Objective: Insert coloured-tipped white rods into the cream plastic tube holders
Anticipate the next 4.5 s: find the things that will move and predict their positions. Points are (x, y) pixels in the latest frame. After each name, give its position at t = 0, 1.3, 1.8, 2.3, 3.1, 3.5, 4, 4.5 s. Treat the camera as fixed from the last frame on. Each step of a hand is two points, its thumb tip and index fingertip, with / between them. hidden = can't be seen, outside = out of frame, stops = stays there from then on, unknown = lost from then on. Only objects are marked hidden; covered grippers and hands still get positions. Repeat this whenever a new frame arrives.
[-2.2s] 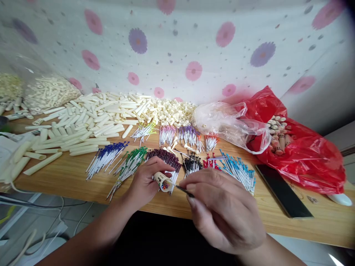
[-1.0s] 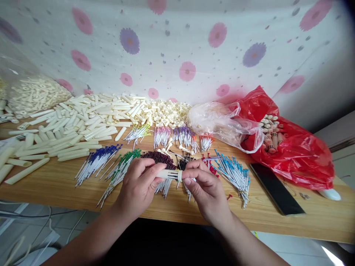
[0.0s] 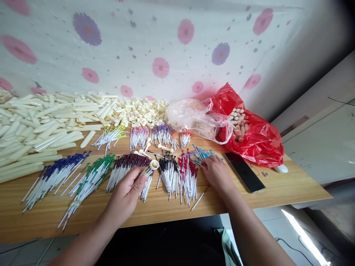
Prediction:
cream slotted tube holder with rods: (150, 168) (122, 173) (129, 185) (126, 185) (132, 184) (136, 182) (136, 179) (141, 176)
light-blue-tipped white rod: hidden (142, 188) (154, 175) (131, 203) (132, 191) (142, 186) hidden hidden
left hand: (147, 175)/(150, 173) (146, 175)/(145, 178) (142, 178)/(143, 177) (139, 181)/(141, 181) (138, 190)/(142, 175) (129, 184)/(138, 170) (129, 180)/(135, 169) (137, 180)/(140, 174)
right hand: (203, 165)/(203, 167) (150, 176)/(151, 177) (169, 173)/(168, 176) (159, 210)/(145, 216) (140, 196)/(130, 195) (149, 188)/(142, 187) (150, 182)/(143, 185) (191, 159)/(187, 159)

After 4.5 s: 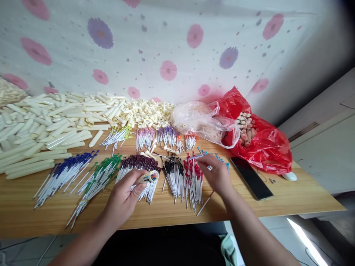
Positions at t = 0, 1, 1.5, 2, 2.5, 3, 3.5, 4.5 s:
cream slotted tube holder with rods: (149, 177) (103, 200) (74, 214) (79, 211) (84, 207) (103, 210) (118, 204) (149, 180)
red-tipped white rod: (205, 203) (205, 203) (205, 203) (205, 203) (205, 203) (205, 203) (205, 206) (157, 206)
left hand: (145, 182)/(148, 175) (113, 200)/(121, 194) (72, 219)/(69, 223) unknown

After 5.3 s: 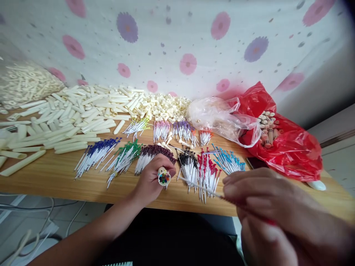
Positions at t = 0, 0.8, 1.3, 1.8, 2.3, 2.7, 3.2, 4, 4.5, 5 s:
cream slotted tube holder with rods: (164, 177) (167, 174) (169, 169) (173, 171) (169, 167) (170, 169) (168, 165) (169, 169) (149, 132) (145, 133)
red-tipped white rod: (214, 194) (178, 182) (178, 171) (182, 166) hidden hidden hidden hidden hidden hidden
left hand: (175, 169)/(174, 174) (175, 174)/(172, 168) (164, 171)/(168, 161) (170, 174)/(171, 165) (165, 169)/(167, 164) (167, 171)/(169, 166) (164, 167)/(166, 161) (168, 172)/(173, 170) (152, 137)/(157, 141) (144, 137)/(153, 141)
right hand: (237, 215)/(243, 212) (192, 198)/(183, 195) (190, 178)/(182, 171) (190, 172)/(185, 174) (187, 172)/(178, 168) (184, 169)/(183, 173) (184, 169)/(175, 170) (180, 179)/(174, 166) (185, 122)/(182, 123) (180, 139)/(179, 139)

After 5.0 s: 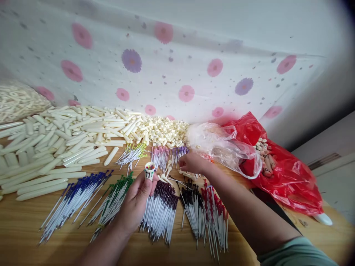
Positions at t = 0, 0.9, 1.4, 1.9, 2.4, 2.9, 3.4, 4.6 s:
cream slotted tube holder with rods: (149, 172) (167, 194) (164, 195) (168, 193) (169, 190) (189, 197) (231, 213) (284, 156)
cream plastic end cap: hidden (188, 202) (178, 198) (176, 192) (173, 181) (191, 187) (247, 195) hidden
left hand: (149, 179)/(157, 180) (168, 203)/(171, 198) (168, 202)/(173, 195) (173, 198)/(174, 198) (169, 193)/(171, 206) (190, 206)/(191, 213) (226, 221)/(220, 216) (191, 189)/(187, 186)
right hand: (183, 169)/(181, 168) (188, 212)/(180, 202) (179, 208)/(172, 196) (181, 193)/(174, 191) (173, 181)/(171, 185) (188, 203)/(189, 180) (253, 199)/(246, 183) (290, 156)/(295, 155)

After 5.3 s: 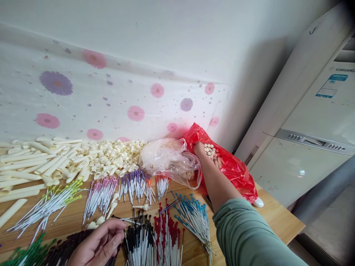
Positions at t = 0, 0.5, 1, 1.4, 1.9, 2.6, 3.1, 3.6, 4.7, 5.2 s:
plain cream plastic tube: (11, 212) (11, 212) (11, 212) (11, 212) (11, 212) (11, 212) (11, 212) hidden (123, 216) (126, 211)
right hand: (191, 143)/(193, 142) (175, 157)/(175, 153) unknown

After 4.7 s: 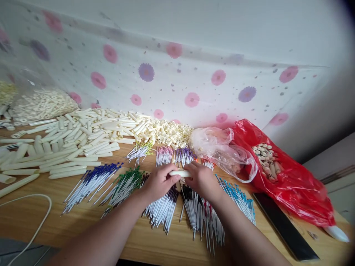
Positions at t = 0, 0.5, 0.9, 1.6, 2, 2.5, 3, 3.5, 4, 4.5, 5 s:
plain cream plastic tube: (179, 174) (182, 172) (180, 172) (177, 178) (186, 196) (184, 194) (185, 188) (181, 178) (187, 184) (185, 179) (183, 182)
short cream slotted sleeve: hidden (196, 167) (199, 167) (194, 175) (203, 193) (201, 192) (199, 187) (199, 185) (198, 182) (193, 175) hidden
left hand: (178, 175)/(176, 177) (181, 176)/(183, 175) (181, 176)/(182, 174) (182, 180)/(174, 184) (194, 197)/(182, 200) (192, 198)/(182, 199) (190, 190)/(181, 197) (186, 181)/(179, 190) (190, 187)/(179, 196) (187, 180)/(178, 190) (187, 182)/(182, 192)
right hand: (188, 175)/(186, 174) (198, 168)/(193, 161) (200, 170)/(198, 164) (196, 177)/(194, 175) (209, 167)/(196, 152) (205, 167)/(193, 153) (202, 161)/(192, 153) (185, 173)/(187, 175) (187, 157)/(175, 151) (187, 154)/(178, 152) (187, 176)/(189, 179)

